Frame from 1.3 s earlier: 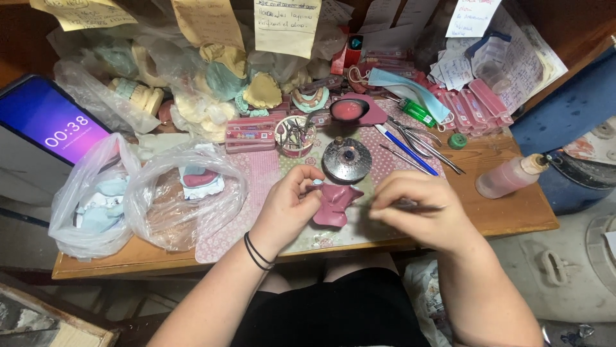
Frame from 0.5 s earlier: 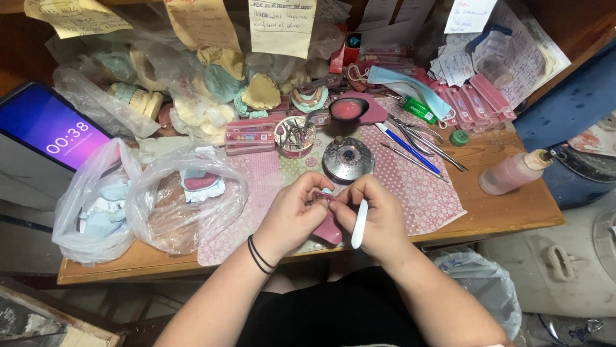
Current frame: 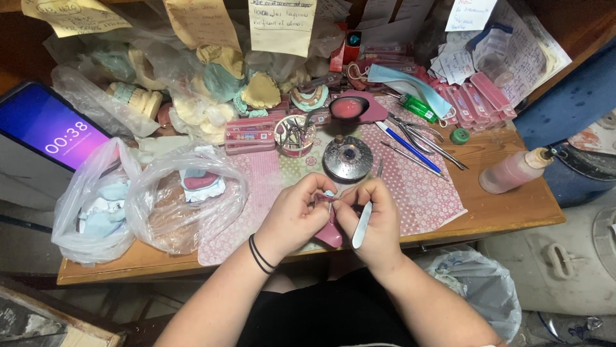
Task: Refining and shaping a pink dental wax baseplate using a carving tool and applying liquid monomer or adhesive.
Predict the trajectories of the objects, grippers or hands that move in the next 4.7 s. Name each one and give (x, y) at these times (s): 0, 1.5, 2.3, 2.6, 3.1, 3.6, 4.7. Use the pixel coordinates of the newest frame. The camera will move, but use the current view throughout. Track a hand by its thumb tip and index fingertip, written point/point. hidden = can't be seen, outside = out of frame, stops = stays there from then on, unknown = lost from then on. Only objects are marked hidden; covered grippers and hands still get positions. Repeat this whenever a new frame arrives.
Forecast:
blue dental cast with pink wax baseplate: (327, 217) (346, 211) (358, 202) (358, 203) (356, 202) (357, 200) (370, 183)
metal carving scalpel: (366, 212) (396, 208) (404, 206) (402, 203) (399, 204) (402, 202) (482, 228)
left hand: (325, 207)/(333, 192) (332, 212)/(333, 198) (356, 213)/(357, 208) (357, 211)/(358, 206) (357, 209)/(356, 202) (357, 209)/(359, 200) (357, 204)/(363, 189)
right hand: (337, 203)/(361, 206) (358, 202)/(389, 204) (367, 195)/(396, 202) (364, 195)/(394, 198) (366, 196)/(393, 199) (365, 193)/(394, 195) (484, 185)/(505, 205)

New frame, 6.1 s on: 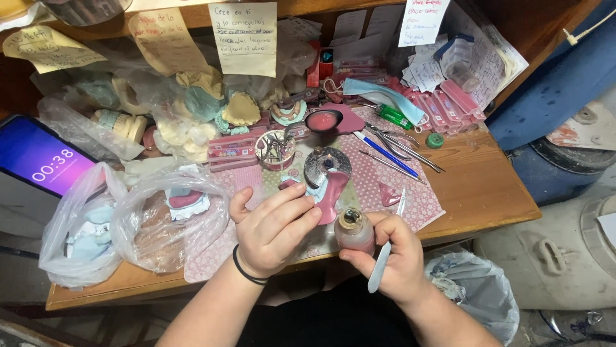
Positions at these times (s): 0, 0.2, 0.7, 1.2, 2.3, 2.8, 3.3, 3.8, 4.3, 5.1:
blue dental cast with pink wax baseplate: (323, 196) (321, 195) (320, 187) (320, 181) (323, 193) (322, 193) (323, 191) (323, 191) (322, 191) (332, 202)
metal carving scalpel: (386, 249) (386, 249) (485, 192) (484, 211) (383, 235) (377, 236) (378, 238) (378, 242) (379, 242) (395, 220)
pink plastic alcohol torch bottle: (354, 234) (355, 233) (481, 169) stops
left hand: (306, 216)/(320, 213) (313, 212)/(315, 214) (312, 211)/(312, 208) (312, 208)/(299, 197) (308, 222)/(318, 218) (305, 219)/(314, 218) (303, 216)/(314, 216) (307, 212)/(307, 215) (310, 212)/(304, 213) (327, 227)/(335, 228)
right hand: (343, 255)/(382, 245) (345, 252)/(381, 245) (461, 177)/(499, 183) (518, 235)/(487, 191) (353, 225)/(367, 225) (351, 228)/(365, 227) (349, 229)/(366, 231) (351, 234)/(365, 236) (351, 232)/(365, 235) (362, 201)/(377, 197)

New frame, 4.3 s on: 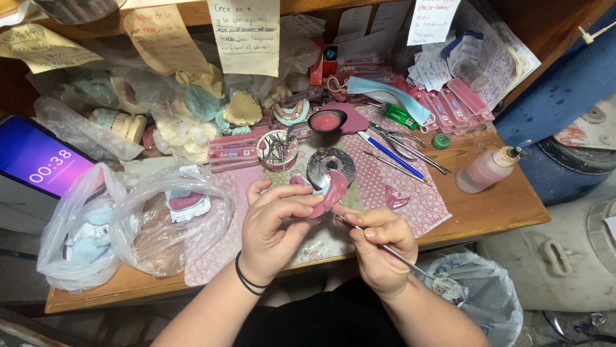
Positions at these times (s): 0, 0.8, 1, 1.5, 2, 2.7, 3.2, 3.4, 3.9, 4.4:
blue dental cast with pink wax baseplate: (326, 193) (336, 205) (340, 209) (339, 218) (339, 205) (338, 193) (336, 196) (338, 197) (335, 194) (336, 202)
metal carving scalpel: (385, 247) (401, 223) (401, 220) (399, 219) (487, 232) (428, 230) (407, 235) (405, 236) (406, 251) (479, 227)
pink plastic alcohol torch bottle: (486, 171) (486, 171) (486, 171) (486, 171) (486, 171) (401, 206) (380, 210) (377, 208) (375, 220) (467, 182)
left hand: (313, 214)/(308, 216) (331, 231)/(340, 231) (341, 239)/(347, 238) (347, 226)/(344, 171) (339, 207)/(345, 173) (337, 200)/(331, 158) (332, 203)/(324, 156) (333, 204)/(325, 159) (334, 196)/(313, 168) (337, 207)/(343, 158)
right hand: (356, 236)/(370, 239) (367, 203)/(382, 199) (356, 204)/(384, 197) (352, 207)/(383, 196) (460, 185)/(489, 215) (382, 219)/(426, 213) (372, 225)/(406, 219) (369, 221)/(404, 218) (370, 236)/(404, 233) (449, 195)/(492, 195)

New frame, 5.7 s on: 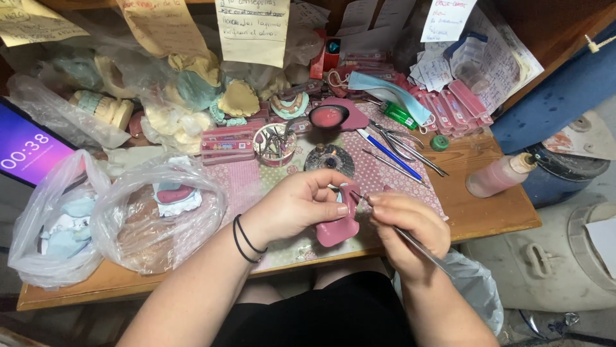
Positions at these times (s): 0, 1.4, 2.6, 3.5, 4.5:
blue dental cast with pink wax baseplate: (338, 215) (347, 217) (351, 216) (353, 217) (339, 216)
metal carving scalpel: (404, 234) (406, 241) (417, 247) (414, 256) (431, 230)
right hand: (367, 216)/(372, 215) (375, 216)/(385, 223) (393, 232)/(403, 231) (393, 238)/(403, 237) (395, 210)/(414, 215)

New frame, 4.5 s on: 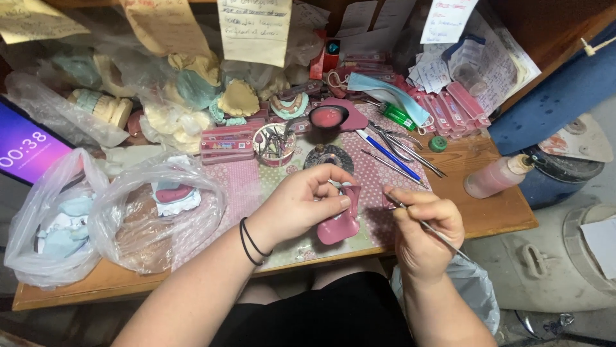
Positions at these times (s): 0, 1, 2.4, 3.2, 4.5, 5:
blue dental cast with pink wax baseplate: (339, 215) (327, 227) (329, 233) (331, 228) (327, 222) (335, 225)
metal carving scalpel: (430, 229) (389, 259) (398, 258) (406, 238) (416, 207) (392, 234)
left hand: (348, 201)/(355, 183) (336, 212)/(345, 201) (345, 224)/(347, 213) (347, 217)/(353, 205) (337, 211)/(343, 199) (345, 215)/(348, 196)
right hand: (395, 209)/(413, 215) (357, 236)/(355, 232) (364, 241)/(371, 246) (374, 231)/(384, 230) (407, 187)/(419, 179) (353, 209)/(383, 209)

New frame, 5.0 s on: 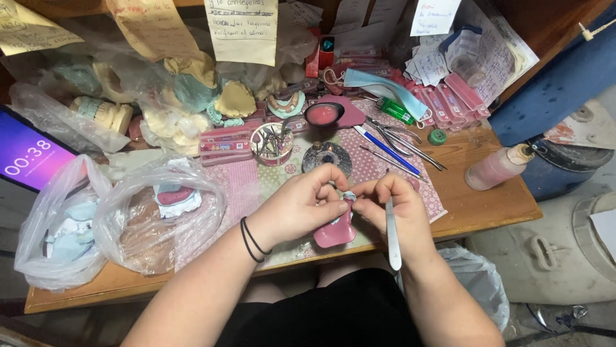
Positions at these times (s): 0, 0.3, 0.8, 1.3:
metal carving scalpel: (392, 227) (382, 226) (387, 221) (436, 231)
left hand: (344, 209)/(347, 190) (342, 209)/(344, 192) (345, 217)/(354, 180) (351, 233)/(365, 211)
right hand: (353, 203)/(382, 202) (348, 200)/(375, 202) (350, 195)/(378, 193) (442, 208)/(392, 187)

